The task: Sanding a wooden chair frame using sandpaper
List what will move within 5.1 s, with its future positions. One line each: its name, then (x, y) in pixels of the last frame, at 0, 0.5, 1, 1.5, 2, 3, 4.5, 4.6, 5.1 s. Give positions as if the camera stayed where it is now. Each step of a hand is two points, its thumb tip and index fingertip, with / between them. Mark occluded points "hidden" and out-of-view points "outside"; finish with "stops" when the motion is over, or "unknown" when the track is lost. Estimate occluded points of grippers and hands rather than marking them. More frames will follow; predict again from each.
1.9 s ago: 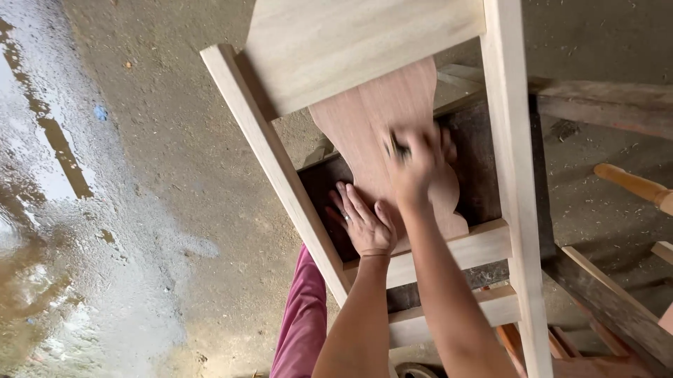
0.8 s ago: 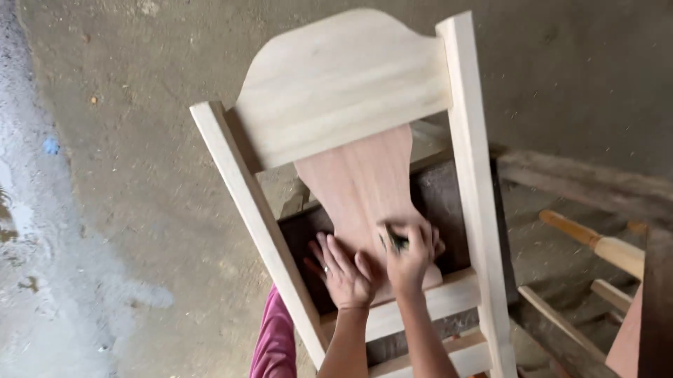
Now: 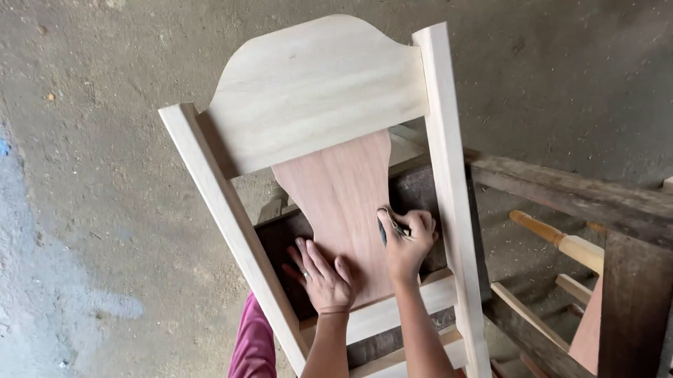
folded dark sandpaper: (394, 226) (385, 257) (354, 245) (308, 227) (325, 212) (351, 244) (372, 202) (378, 195) (338, 176)
left hand: (342, 256)/(309, 238) (331, 271)/(305, 251) (281, 293)/(249, 284) stops
right hand: (382, 200)/(396, 214) (370, 230)/(386, 242) (336, 227)/(349, 236) (289, 219)/(310, 227) (312, 202)/(336, 219) (339, 253)/(328, 233) (376, 218)/(367, 198) (372, 215)/(361, 198) (336, 198)/(316, 179)

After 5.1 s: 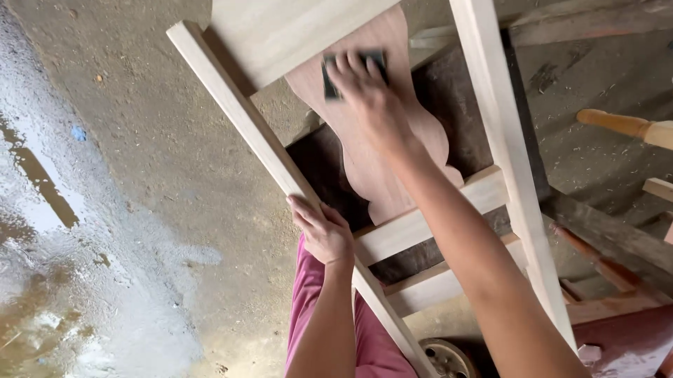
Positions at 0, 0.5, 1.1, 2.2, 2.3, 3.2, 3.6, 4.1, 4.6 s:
unfinished wooden chair back frame: (383, 136) (385, 134) (386, 130) (386, 143) (383, 143) (387, 142) (386, 146) (401, 147) (411, 144)
folded dark sandpaper: (354, 73) (334, 101) (370, 149) (438, 163) (416, 124) (526, 308) (493, 284) (515, 286) (471, 207)
left hand: (321, 208)/(290, 201) (321, 206)/(291, 198) (322, 206)/(290, 200) (326, 206)/(294, 198) (324, 207)/(292, 199) outside outside outside (418, 159)/(426, 73)
right hand: (357, 98)/(333, 81) (331, 116)/(309, 99) (371, 158)/(347, 143) (434, 166)/(418, 150) (414, 131)/(399, 108) (540, 315)/(524, 308) (503, 289)/(488, 289) (526, 290)/(509, 289) (458, 215)/(478, 194)

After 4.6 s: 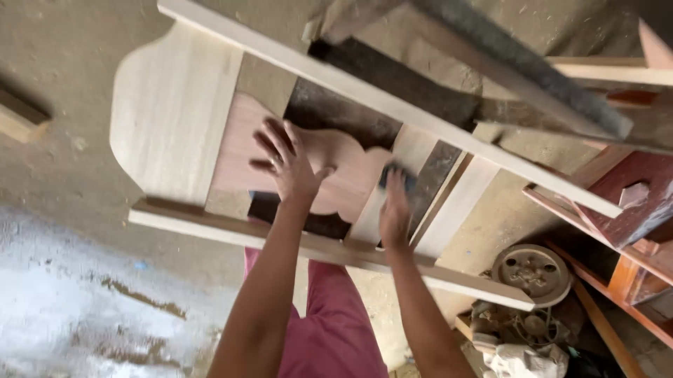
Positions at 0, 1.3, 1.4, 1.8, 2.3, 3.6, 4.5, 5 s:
unfinished wooden chair back frame: (313, 170) (315, 167) (316, 170) (317, 169) (318, 169) (320, 176) (317, 195) (331, 219)
folded dark sandpaper: (396, 177) (410, 151) (417, 155) (421, 167) (409, 169) (399, 233) (493, 146) (496, 153)
left hand: (329, 173)/(285, 120) (330, 173)/(286, 123) (332, 172)/(286, 121) (332, 172)/(286, 122) (331, 173)/(285, 123) (317, 154)/(285, 126) (349, 99)/(318, 107) (365, 144)/(322, 138)
right hand: (393, 187)/(393, 166) (407, 175)/(403, 152) (410, 173)/(407, 150) (417, 180)/(418, 157) (404, 184)/(404, 160) (390, 246)/(390, 240) (502, 154)/(489, 156) (503, 155)/(486, 150)

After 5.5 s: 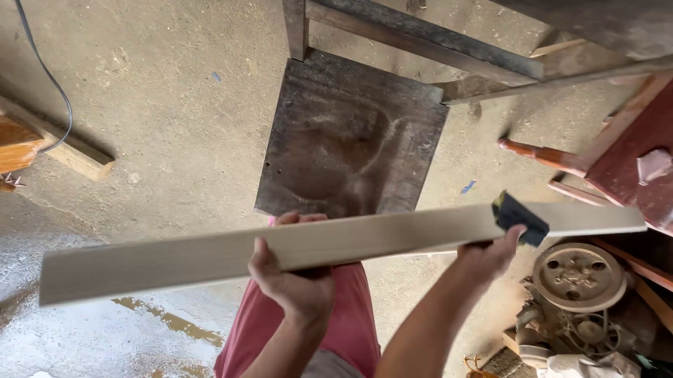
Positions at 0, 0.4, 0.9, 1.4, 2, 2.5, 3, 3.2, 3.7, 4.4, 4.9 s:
unfinished wooden chair back frame: (326, 244) (316, 295) (325, 214) (336, 159) (215, 88) (193, 60) (237, 91) (217, 88) (220, 115) (129, 89) (171, 117)
folded dark sandpaper: (519, 218) (556, 335) (649, 265) (579, 188) (512, 158) (298, 132) (149, 165) (492, 163) outside (266, 146) (163, 136)
left hand: (259, 243)/(294, 215) (199, 340)/(260, 305) (177, 236)/(237, 207) (65, 165)/(13, 201) outside outside outside outside outside/(8, 125) outside outside
right hand: (522, 228)/(505, 210) (561, 343)/(541, 328) (664, 288)/(608, 257) (577, 203)/(571, 185) (475, 182)/(507, 134) (246, 170)/(223, 150) (170, 193)/(119, 162) (462, 198)/(455, 157) (1, 191)/outside (270, 175)/(219, 156) (167, 180)/(129, 155)

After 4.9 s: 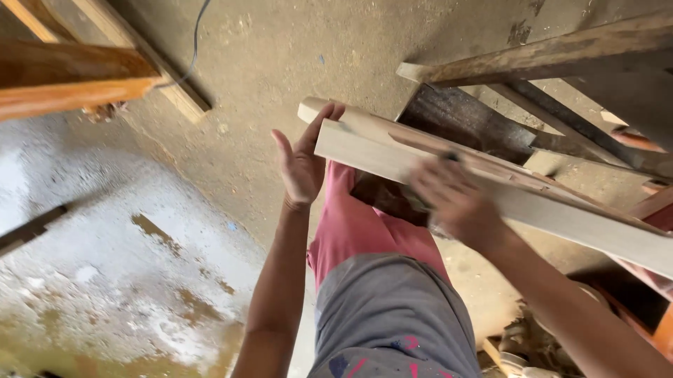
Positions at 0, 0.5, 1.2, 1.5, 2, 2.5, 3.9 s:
unfinished wooden chair back frame: (463, 176) (421, 181) (422, 171) (421, 174) (413, 171) (419, 178) (409, 171)
folded dark sandpaper: (434, 176) (367, 91) (401, 164) (367, 149) (393, 165) (333, 133) (399, 172)
left hand: (271, 138)/(334, 107) (280, 135)/(337, 110) (291, 120)/(351, 112) (290, 118)/(347, 116) (284, 125)/(347, 116) (291, 123)/(343, 113) (280, 128)/(340, 117)
right hand: (426, 200)/(407, 180) (352, 83)/(360, 73) (370, 160)/(404, 155) (341, 149)/(371, 147) (368, 163)/(401, 162) (320, 134)/(360, 136) (366, 166)/(408, 165)

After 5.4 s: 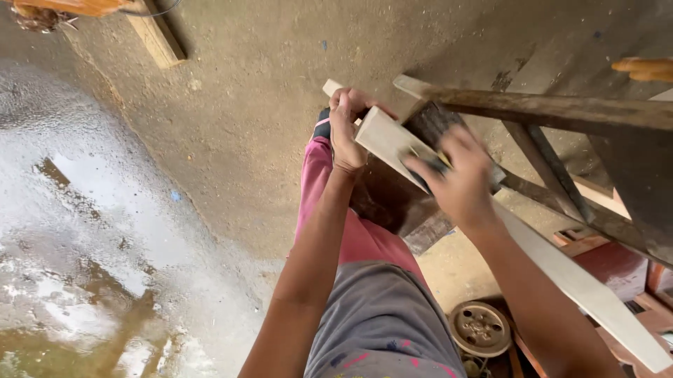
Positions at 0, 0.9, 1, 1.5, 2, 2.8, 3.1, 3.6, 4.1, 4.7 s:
unfinished wooden chair back frame: (468, 200) (472, 198) (472, 195) (468, 184) (460, 171) (484, 191) (508, 199) (486, 194) (482, 197) (495, 192)
folded dark sandpaper: (427, 166) (444, 181) (416, 145) (385, 111) (428, 136) (407, 82) (473, 171) (450, 166) (409, 151) (391, 103)
left hand: (347, 88)/(388, 92) (340, 95)/(393, 108) (342, 94)/(386, 102) (351, 105)/(353, 93) (344, 106)/(389, 116) (317, 108)/(326, 117) (398, 117)/(381, 105) (381, 92)/(401, 95) (353, 92)/(387, 97) (359, 83)/(374, 84)
right hand: (398, 145)/(441, 160) (416, 168)/(455, 178) (392, 143)/(433, 153) (364, 113)/(409, 112) (397, 149)/(416, 139) (393, 92)/(394, 90) (447, 194)/(431, 172) (439, 182)/(422, 158) (412, 162)/(392, 144) (348, 128)/(355, 89)

